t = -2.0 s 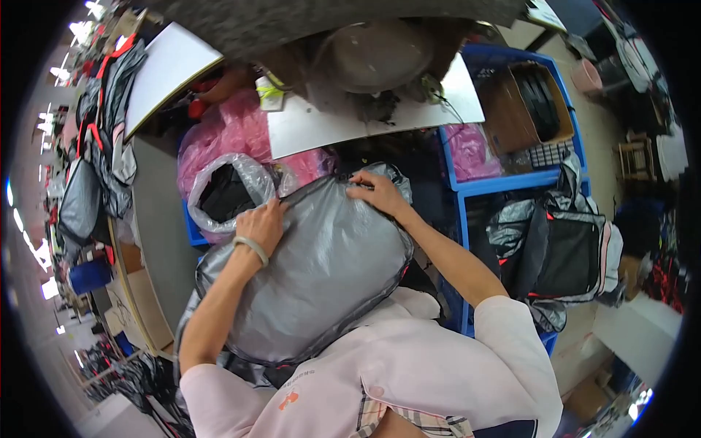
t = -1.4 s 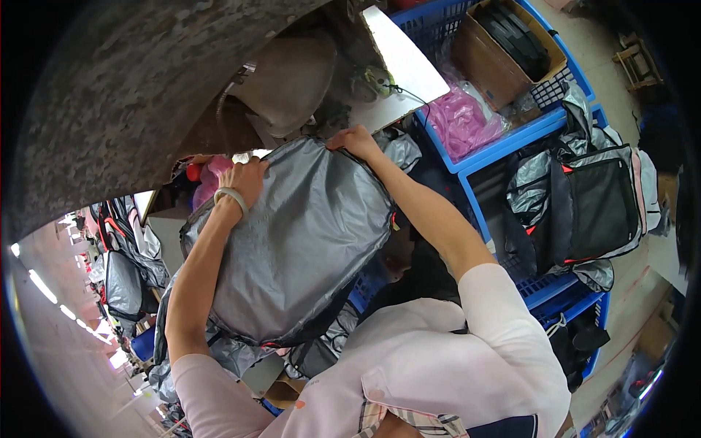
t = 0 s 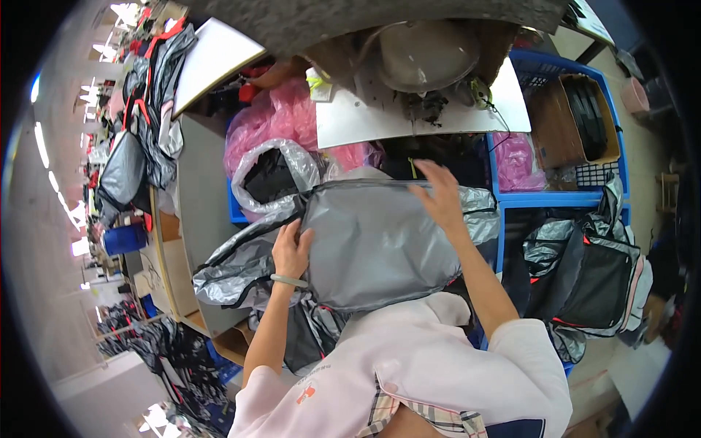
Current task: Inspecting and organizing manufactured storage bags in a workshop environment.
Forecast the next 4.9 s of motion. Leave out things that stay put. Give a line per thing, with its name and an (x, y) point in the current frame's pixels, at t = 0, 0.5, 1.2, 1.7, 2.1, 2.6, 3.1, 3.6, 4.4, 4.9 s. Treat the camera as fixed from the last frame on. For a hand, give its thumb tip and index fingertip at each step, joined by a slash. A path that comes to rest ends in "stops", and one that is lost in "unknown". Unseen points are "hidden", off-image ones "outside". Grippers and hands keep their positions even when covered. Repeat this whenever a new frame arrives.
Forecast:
gray storage bag with red trim: (372, 243) (392, 229) (395, 195) (392, 195) (387, 217) (451, 177) (593, 301) stops
gray storage bag with red trim: (305, 339) (305, 339) (305, 339) (305, 339) (305, 339) (305, 339) (305, 339) (289, 345) (234, 412) (313, 326)
left hand: (312, 233)/(300, 223) (370, 173)/(369, 161) (407, 112)/(405, 115) (407, 112)/(406, 112) (352, 176)/(349, 166) outside (393, 310)/(397, 307) (325, 352)/(335, 354) (215, 394)/(223, 393) (328, 226)/(335, 240)
right hand: (415, 190)/(422, 166) (399, 158)/(409, 165) (432, 117)/(436, 126) (429, 114)/(431, 124) (463, 196)/(476, 183) unknown

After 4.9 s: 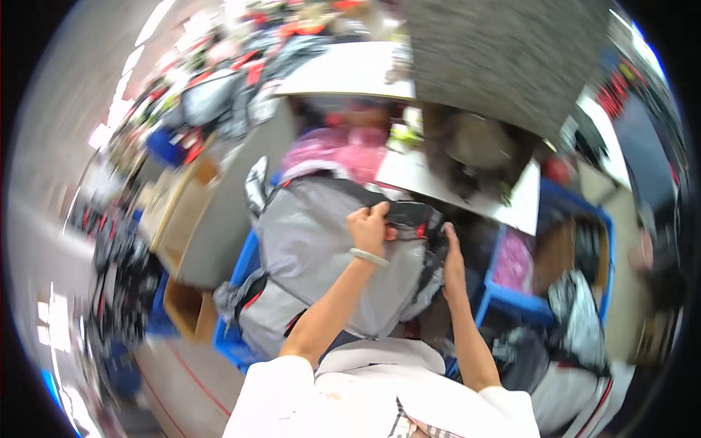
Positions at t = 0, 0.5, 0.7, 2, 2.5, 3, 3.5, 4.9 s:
gray storage bag with red trim: (345, 252) (385, 230) (385, 234) (378, 224) (375, 221) (373, 220) (369, 214) (377, 206)
left hand: (385, 203)/(383, 215) (428, 170)/(421, 171) (412, 167)/(402, 163) (422, 158)/(405, 154) (425, 152)/(409, 148) (429, 152)/(414, 148) (428, 152)/(414, 147) (292, 123)/(290, 124)
right hand: (446, 244)/(444, 230) (460, 228)/(475, 223) (450, 224)/(474, 215) (458, 191)/(457, 195) (459, 186)/(458, 189) (461, 186)/(460, 190) (461, 187)/(460, 189) (434, 204)/(430, 210)

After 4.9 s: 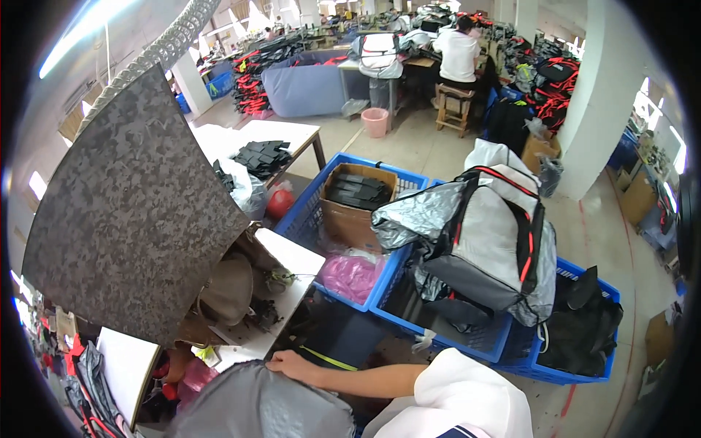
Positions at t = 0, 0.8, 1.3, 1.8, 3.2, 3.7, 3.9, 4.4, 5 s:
gray storage bag with red trim: (263, 407) (323, 402) (319, 388) (299, 376) (301, 367) stops
left hand: outside (241, 435)/(226, 429) (283, 376)/(263, 371) (249, 349)/(245, 341) (247, 334)/(244, 332) (254, 341)/(251, 338) (249, 339)/(246, 339) (245, 334)/(241, 332) (249, 337)/(250, 338)
right hand: (268, 366)/(274, 368) (285, 373)/(281, 369) (284, 349)/(286, 348) (269, 332)/(274, 334) (272, 326)/(278, 326) (268, 338)/(268, 333) (266, 335)/(268, 331) (263, 327)/(265, 326) (276, 326)/(277, 325)

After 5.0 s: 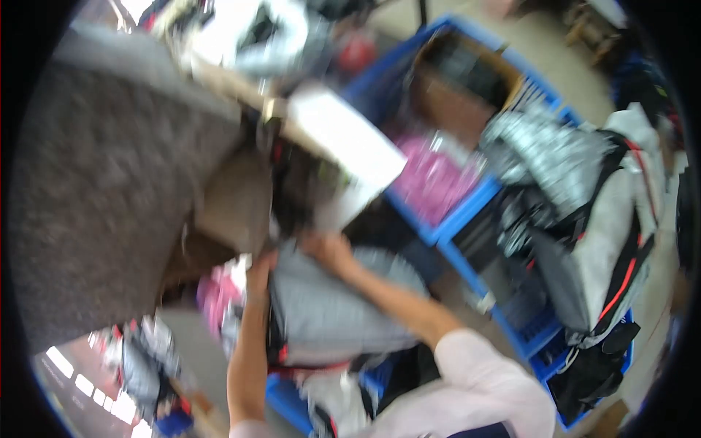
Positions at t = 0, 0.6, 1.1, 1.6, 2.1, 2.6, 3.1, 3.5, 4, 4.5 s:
gray storage bag with red trim: (334, 307) (234, 434) outside (337, 396) (339, 416) (328, 392) (297, 351) (295, 339) (298, 339) (308, 360)
left hand: (273, 259)/(275, 257) outside outside outside (273, 405)/(277, 407) (281, 344)/(275, 350) (254, 288)/(255, 280) (254, 272)/(255, 261) (257, 266)/(258, 257) (225, 377)/(211, 372)
right hand: (311, 250)/(313, 244) outside outside (304, 410)/(306, 401) (296, 397)/(304, 379) (308, 335)/(316, 328) (293, 266)/(299, 264) (294, 250)/(297, 248) (296, 243)/(299, 244) (323, 272)/(325, 264)

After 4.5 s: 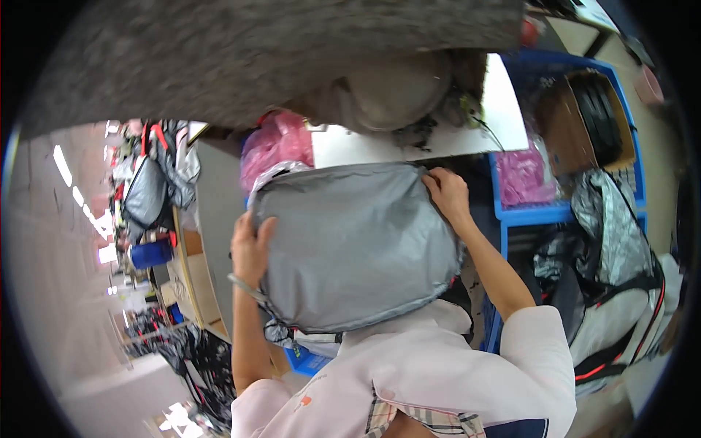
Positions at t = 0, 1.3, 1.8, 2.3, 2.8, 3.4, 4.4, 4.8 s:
gray storage bag with red trim: (353, 246) (392, 215) (402, 222) (360, 265) (646, 335) (586, 309) stops
gray storage bag with red trim: (318, 323) (318, 323) (318, 323) (318, 323) (318, 323) (322, 318) (242, 370) (259, 331)
left hand: (274, 221)/(257, 211) (382, 142)/(372, 148) (381, 170)/(374, 170) (258, 299)/(256, 292) outside (348, 356)/(350, 359) (218, 390)/(225, 397) (246, 312)/(251, 323)
right hand: (426, 178)/(431, 172) (407, 143)/(414, 152) (423, 165)/(431, 163) (445, 223)/(454, 224) unknown

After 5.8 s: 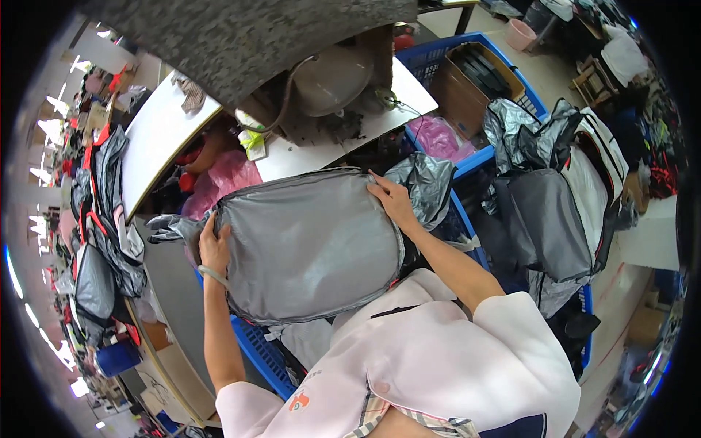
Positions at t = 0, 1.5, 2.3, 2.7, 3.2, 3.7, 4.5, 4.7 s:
gray storage bag with red trim: (309, 246) (314, 202) (361, 211) (353, 209) (369, 202) (367, 207) (368, 201) (366, 208)
left hand: (227, 228)/(215, 213) (227, 177)/(226, 179) (306, 166)/(300, 150) (297, 158)/(296, 146) (325, 144)/(322, 138) (327, 154)/(321, 147) (327, 139)/(324, 133) (322, 144)/(316, 140)
right hand: (372, 188)/(374, 174) (345, 141)/(345, 142) (415, 194)/(413, 195) (406, 199)/(404, 201) (416, 199)/(414, 201) (416, 206)/(415, 208) (414, 199)/(412, 202) (417, 205)/(414, 205)

